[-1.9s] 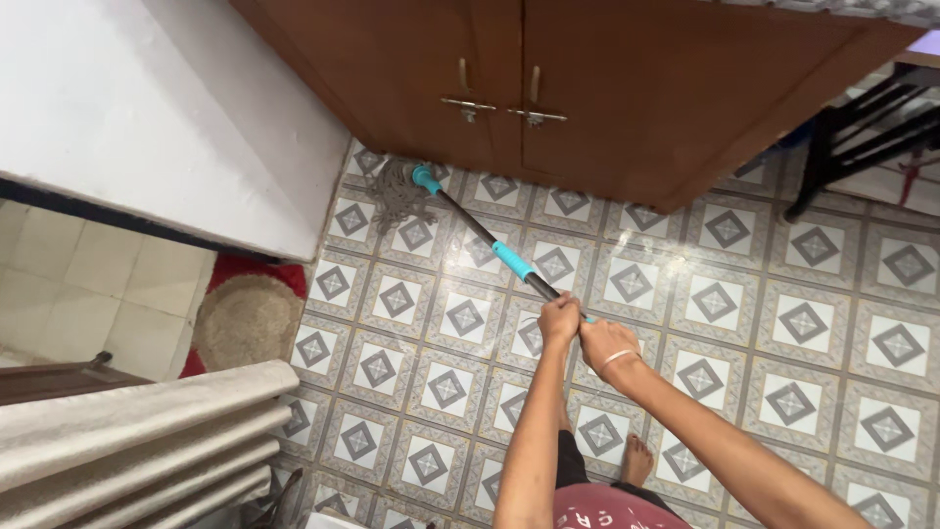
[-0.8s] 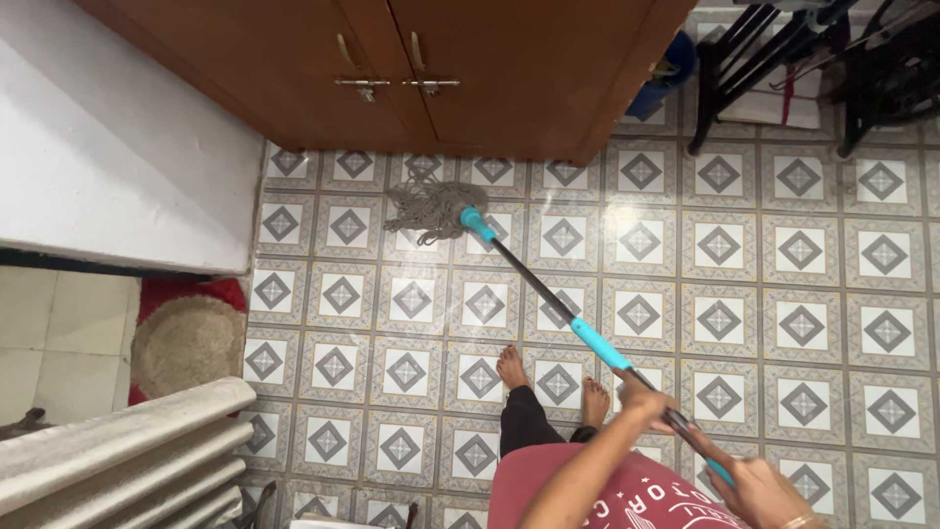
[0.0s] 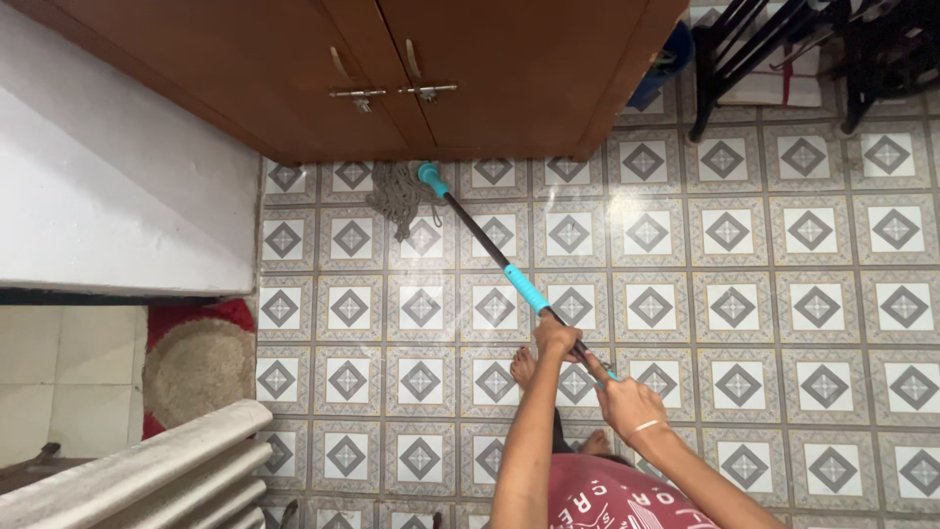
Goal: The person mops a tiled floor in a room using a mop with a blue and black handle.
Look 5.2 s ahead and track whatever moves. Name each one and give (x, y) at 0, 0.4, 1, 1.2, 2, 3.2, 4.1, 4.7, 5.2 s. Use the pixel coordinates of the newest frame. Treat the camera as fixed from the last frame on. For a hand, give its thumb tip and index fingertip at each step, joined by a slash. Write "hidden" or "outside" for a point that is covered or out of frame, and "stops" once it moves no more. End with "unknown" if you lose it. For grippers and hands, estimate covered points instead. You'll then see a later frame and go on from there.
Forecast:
string mop with blue and black handle: (488, 244) (551, 294) (561, 303) (542, 278) (566, 289) (591, 273) (627, 307) (618, 303) (624, 379)
left hand: (580, 335)/(553, 319) (646, 420)/(606, 381) (628, 422)/(592, 379) (599, 388)/(573, 355) (638, 418)/(598, 374) (631, 396)/(603, 360) (666, 461)/(632, 402) (677, 461)/(637, 403) outside/(688, 488)
right hand: (601, 392)/(590, 353) (669, 492)/(667, 444) (641, 496)/(644, 451) (606, 456)/(610, 414) (651, 496)/(656, 449) (631, 464)/(640, 426) (655, 524)/(670, 480) outside/(693, 492) outside

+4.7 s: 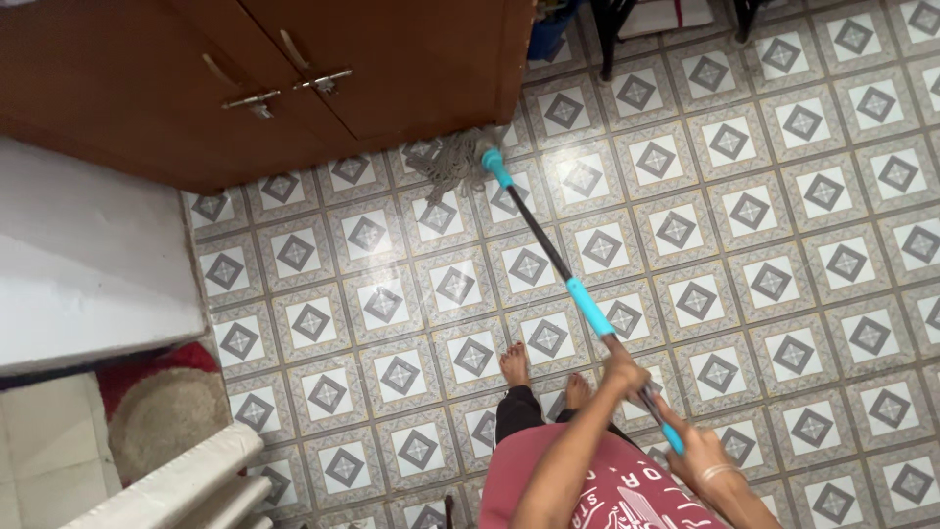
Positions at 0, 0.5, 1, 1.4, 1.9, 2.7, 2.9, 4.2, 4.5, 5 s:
string mop with blue and black handle: (549, 248) (577, 316) (493, 272) (522, 303) (541, 333) (459, 341) (525, 351) (479, 348) (546, 354) (453, 401)
left hand: (643, 375)/(596, 336) (728, 413)/(662, 397) (613, 311)/(611, 312) (670, 335)/(668, 334) (713, 348)/(710, 347) (595, 338)/(569, 335) (696, 341)/(695, 343) (604, 294)/(575, 298) (689, 271)/(653, 274) (558, 328)/(541, 328)
right hand: (675, 452)/(660, 393) (786, 495)/(757, 440) (675, 363)/(636, 331) (755, 403)/(700, 358) (812, 404)/(742, 368) (673, 400)/(613, 370) (801, 404)/(721, 373) (694, 334)/(634, 314) (794, 321)/(722, 292) (642, 347)/(587, 345)

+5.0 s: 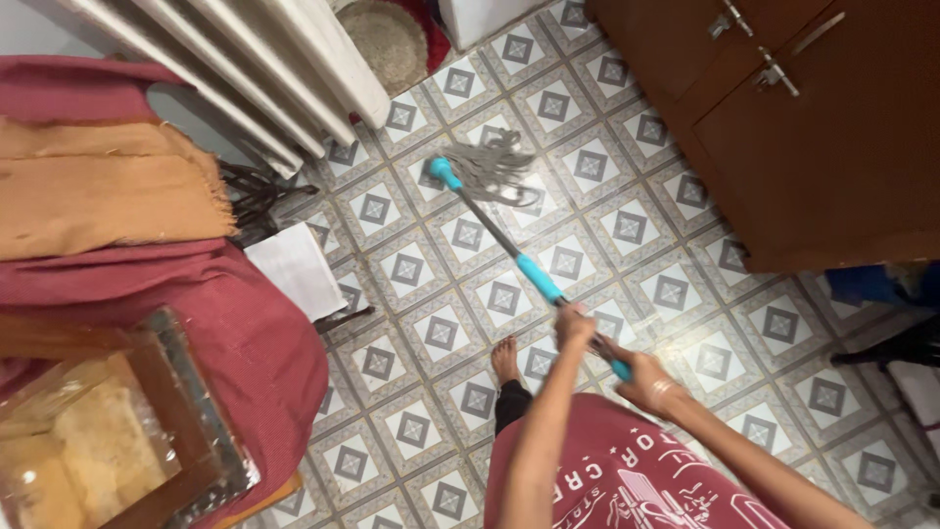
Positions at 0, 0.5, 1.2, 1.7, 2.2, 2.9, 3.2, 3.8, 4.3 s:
string mop with blue and black handle: (499, 237) (457, 201) (502, 281) (413, 231) (429, 261) (467, 311) (393, 292) (360, 278) (455, 331)
left hand: (590, 318)/(580, 304) (529, 273)/(520, 259) (632, 362)/(605, 338) (517, 282)/(514, 271) (550, 323)/(538, 303) (620, 354)/(604, 337) (507, 336)/(496, 323) (473, 311)/(453, 299) (599, 374)/(563, 363)
right hand: (629, 386)/(606, 338) (557, 325)/(540, 288) (685, 436)/(642, 381) (552, 327)/(518, 291) (587, 378)/(547, 333) (679, 414)/(628, 373) (551, 389)/(518, 350) (501, 356)/(470, 319) (661, 446)/(606, 396)

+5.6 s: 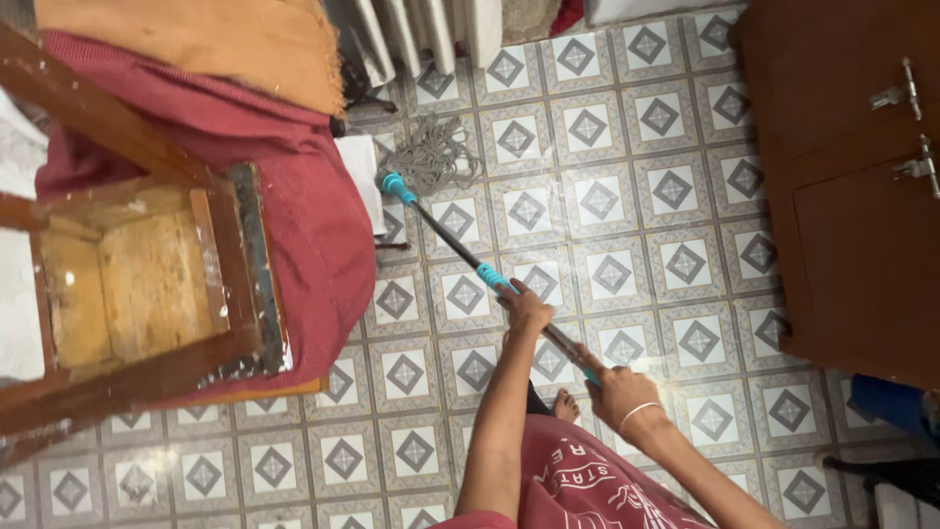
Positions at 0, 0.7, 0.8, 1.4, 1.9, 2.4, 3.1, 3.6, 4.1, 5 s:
string mop with blue and black handle: (461, 248) (530, 324) (529, 319) (467, 282) (515, 321) (595, 372) (552, 209) (589, 280) (600, 358) (579, 233)
left hand: (548, 310)/(512, 283) (639, 397)/(585, 362) (633, 385)/(578, 354) (539, 348)/(505, 319) (607, 404)/(563, 365) (687, 503)/(631, 434) (604, 314)/(566, 275) (652, 386)/(605, 345) (655, 473)/(612, 434) (611, 332)/(602, 325)
right hand: (591, 384)/(581, 341) (701, 506)/(692, 450) (694, 495)/(685, 444) (579, 442)/(572, 399) (671, 516)/(662, 466) outside (610, 377)/(608, 336) (693, 495)/(700, 451) outside (631, 412)/(637, 372)

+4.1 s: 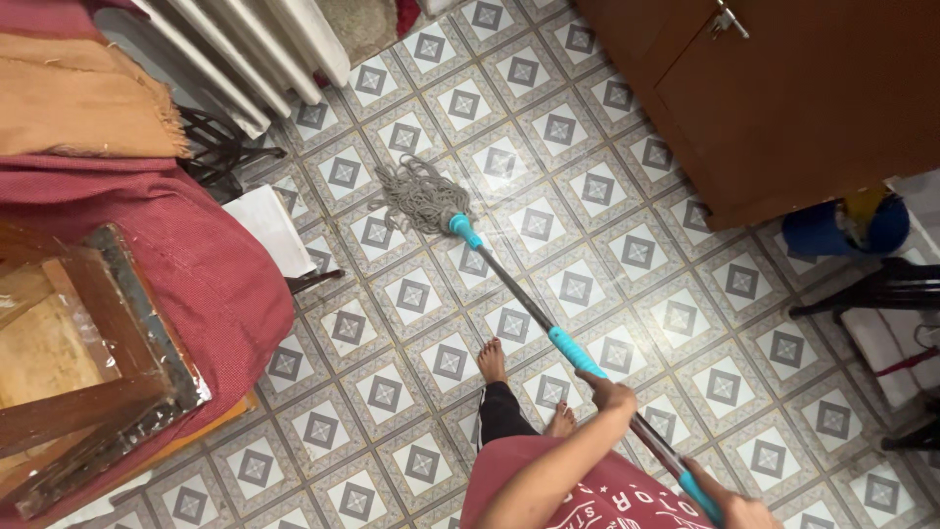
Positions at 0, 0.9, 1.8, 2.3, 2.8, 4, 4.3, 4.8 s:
string mop with blue and black handle: (529, 304) (456, 198) (530, 299) (488, 196) (514, 258) (396, 307) (388, 308) (498, 386)
left hand: (619, 388)/(572, 370) (531, 278)/(523, 275) (629, 411)/(625, 410) (548, 284)/(530, 279) (611, 351)/(602, 348) (494, 356)/(471, 345) (489, 365)/(456, 356) (630, 496)/(579, 468)
right hand: (685, 489)/(689, 451) (546, 333)/(541, 296) (641, 503)/(644, 455) (559, 349)/(555, 310) (654, 447)/(623, 389) (529, 431)/(503, 390) (506, 438)/(491, 401) outside

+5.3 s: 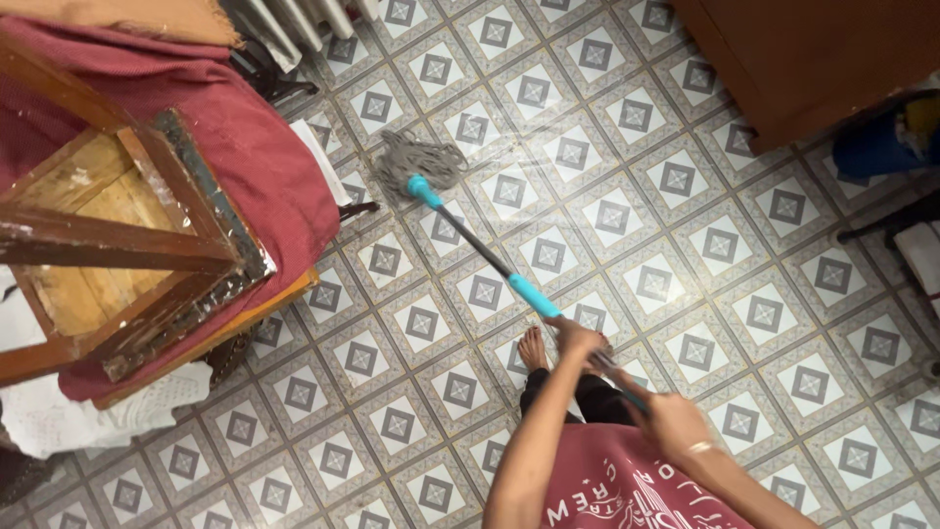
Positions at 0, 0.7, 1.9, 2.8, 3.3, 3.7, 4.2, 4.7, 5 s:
string mop with blue and black handle: (489, 256) (472, 255) (531, 206) (565, 310) (541, 226) (531, 202) (565, 316) (573, 248) (578, 177)
left hand: (592, 339)/(539, 322) (564, 334)/(523, 317) (587, 310)/(560, 286) (621, 430)/(589, 406) (563, 349)/(539, 311) (558, 326)/(543, 301) (597, 486)/(570, 423) (583, 387)/(557, 339) (574, 291)/(557, 269)
right hand: (628, 408)/(614, 370) (599, 399)/(588, 364) (602, 370)/(598, 335) outside/(665, 503) (569, 423)/(571, 377) (561, 401)/(566, 344) outside/(613, 522) (575, 466)/(587, 416) (582, 357)/(589, 309)

